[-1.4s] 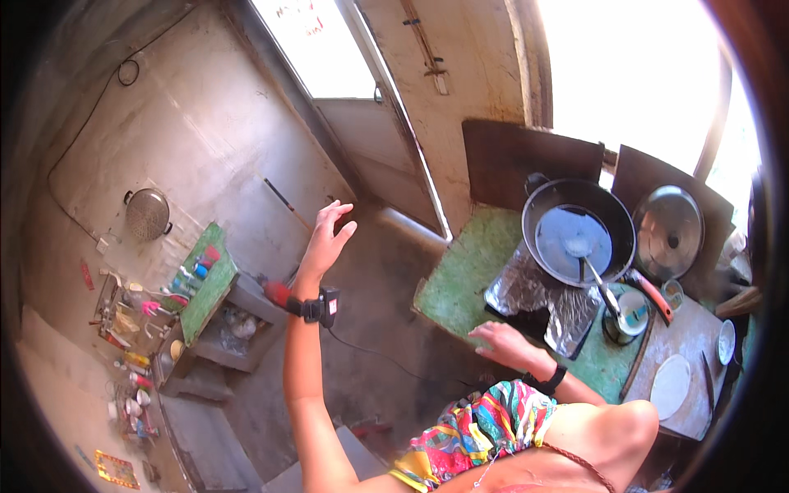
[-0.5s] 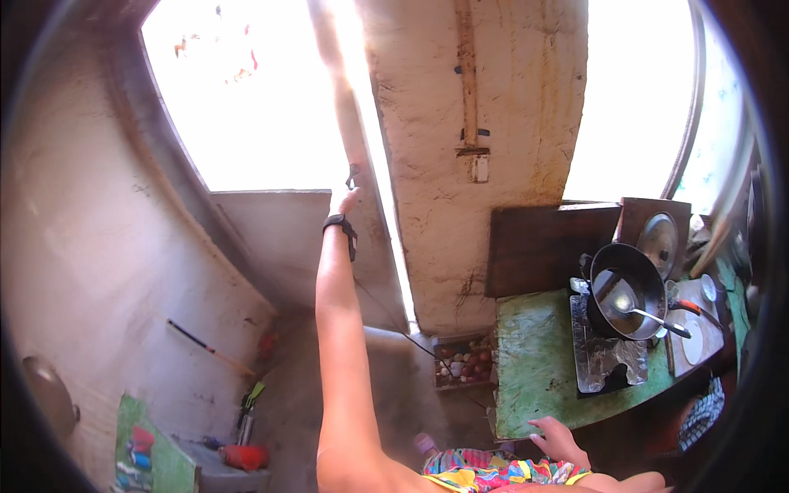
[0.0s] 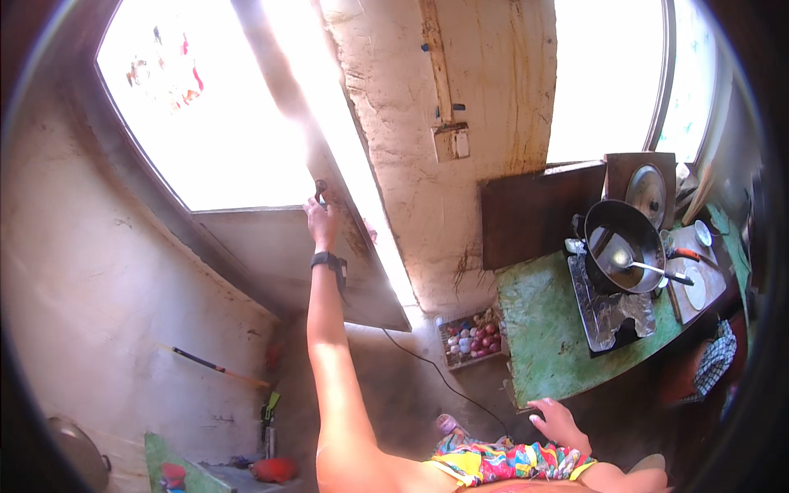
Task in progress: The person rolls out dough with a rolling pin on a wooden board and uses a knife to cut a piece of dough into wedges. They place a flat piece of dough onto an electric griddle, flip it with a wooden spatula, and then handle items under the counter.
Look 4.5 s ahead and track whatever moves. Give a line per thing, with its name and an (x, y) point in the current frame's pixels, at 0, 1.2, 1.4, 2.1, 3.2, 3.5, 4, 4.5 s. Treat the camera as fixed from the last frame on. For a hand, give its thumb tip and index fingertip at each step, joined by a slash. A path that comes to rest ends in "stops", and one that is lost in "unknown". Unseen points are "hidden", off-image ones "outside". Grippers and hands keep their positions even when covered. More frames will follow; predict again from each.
door with glass pane: (256, 203) (503, 240) stops
left hand: (330, 200)/(314, 198) (544, 414)/(541, 394) (559, 412)/(558, 391) (555, 381)/(558, 361) (689, 349)/(693, 342) (697, 332)/(701, 326) (724, 300)/(729, 298) (695, 268)/(693, 266)
right hand: (533, 424)/(533, 410) (595, 444)/(598, 431) (598, 444)/(600, 431) (609, 395)/(612, 382) (679, 383)/(680, 380) (673, 363)/(673, 363) (679, 335)/(678, 336) (692, 317)/(690, 316)

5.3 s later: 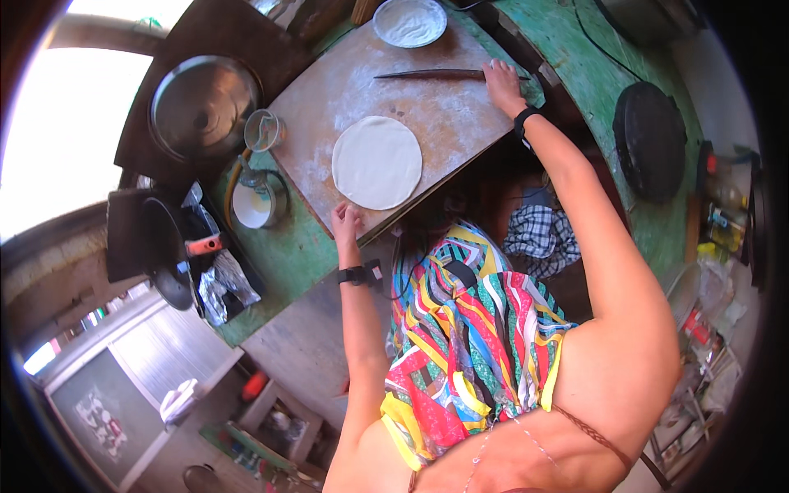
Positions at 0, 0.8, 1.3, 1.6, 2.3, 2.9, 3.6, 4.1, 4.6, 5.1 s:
dark wooden rolling pin: (449, 74) (395, 163) (405, 181) (392, 159) (412, 185) (389, 159) (374, 165) (372, 156) (402, 200) (400, 164)
flat round dough: (376, 163) (377, 145) (379, 159) (377, 162) (373, 158) (379, 163) (366, 171) (372, 163) (382, 164) (387, 168)
left hand: (350, 206)/(344, 202) (363, 173)/(343, 150) (379, 196)/(357, 169) (360, 168)/(335, 146) (372, 210)/(372, 199) (354, 180)/(339, 161) (349, 192)/(319, 171) (338, 171)/(311, 154) (371, 228)/(350, 204) (360, 185)/(350, 187)
right hand: (490, 79)/(485, 66) (434, 168)/(435, 144) (442, 171)/(440, 141) (423, 131)/(417, 104) (400, 144)/(393, 136) (426, 140)/(421, 115) (404, 140)/(388, 114) (402, 134)/(392, 106) (450, 192)/(445, 177) (439, 205)/(443, 197)

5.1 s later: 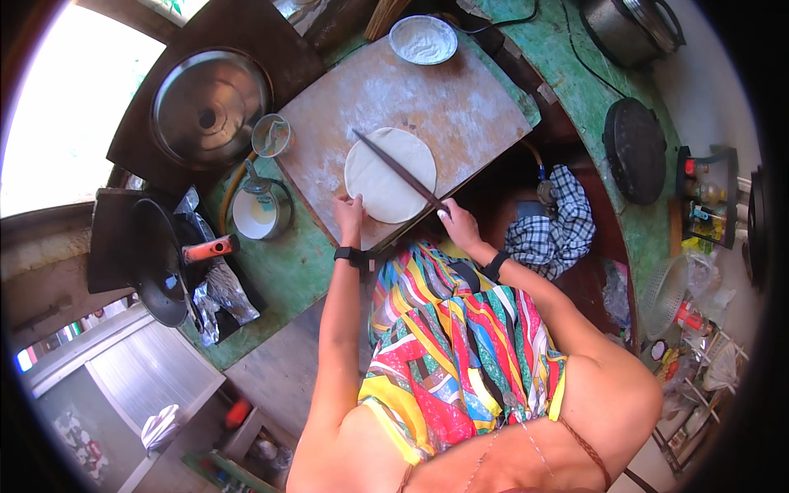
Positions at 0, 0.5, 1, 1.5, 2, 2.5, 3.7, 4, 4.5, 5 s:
dark wooden rolling pin: (402, 173) (407, 177) (418, 108) (366, 135) (368, 140) (442, 115) (467, 159) stops
flat round dough: (390, 175) (408, 169) (407, 93) (370, 105) (363, 122) stops
left hand: (360, 195)/(349, 197) (424, 178)/(420, 166) (371, 238)/(351, 215) (383, 243)/(357, 213) (381, 241)/(357, 212) (377, 241)/(354, 211) (359, 235)/(331, 208) (382, 244)/(358, 217) (381, 238)/(346, 201) unknown
right hand: (441, 213)/(445, 206) (442, 221)/(436, 220) (459, 138)/(449, 144) (389, 164)/(389, 144) (394, 166)/(390, 143) (470, 147)/(471, 129) (517, 257)/(531, 242) (517, 265)/(534, 252) (511, 270)/(527, 253) (496, 260)/(519, 243)

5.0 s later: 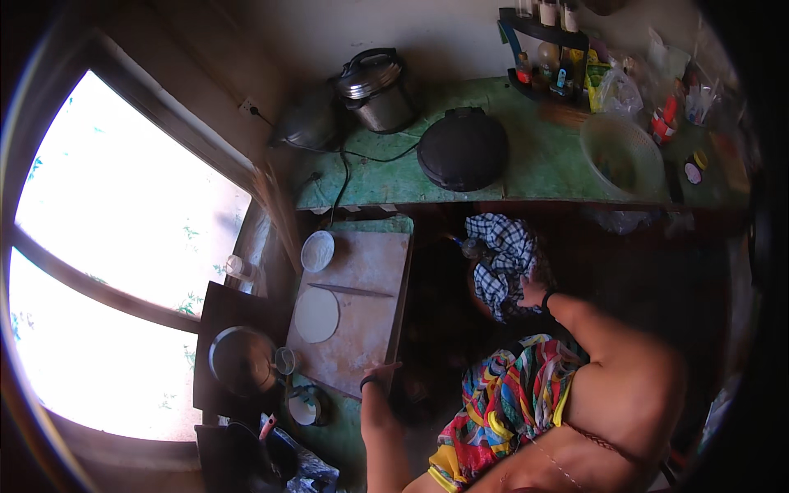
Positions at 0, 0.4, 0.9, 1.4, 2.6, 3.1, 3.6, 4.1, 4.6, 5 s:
right hand: (516, 305)/(519, 275) (516, 298)/(521, 274) (518, 296)/(522, 291) (518, 309)/(523, 293) (516, 302)/(518, 278) stops

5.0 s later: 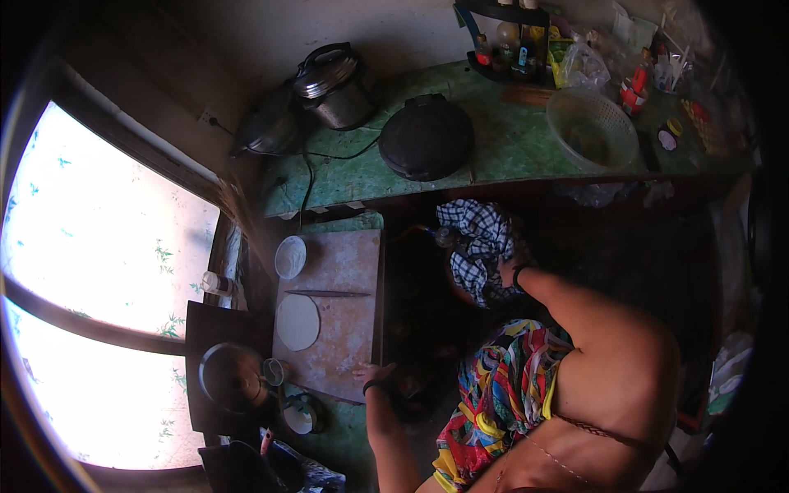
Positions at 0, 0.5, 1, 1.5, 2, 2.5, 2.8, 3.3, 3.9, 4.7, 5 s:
right hand: (503, 286)/(497, 259) (502, 285)/(496, 258) (502, 287)/(496, 257) (508, 285)/(501, 257) (511, 285)/(504, 256) (511, 284)/(503, 255) (511, 285)/(504, 256) (511, 285)/(503, 256) (509, 267)/(512, 263) stops

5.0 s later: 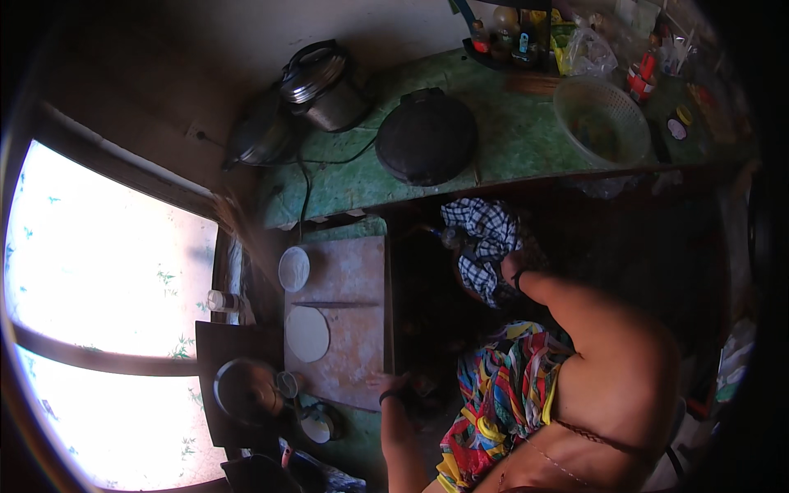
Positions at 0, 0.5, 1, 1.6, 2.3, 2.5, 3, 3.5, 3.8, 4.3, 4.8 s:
left hand: (412, 373)/(371, 372) (416, 373)/(377, 374) (413, 374)/(375, 372) (408, 377)/(371, 375) (401, 364)/(373, 363) (396, 317)/(375, 302) (552, 290)/(591, 274) (570, 317)/(588, 325) (569, 308)/(581, 320) (402, 269)/(403, 262) (391, 339)/(358, 340)

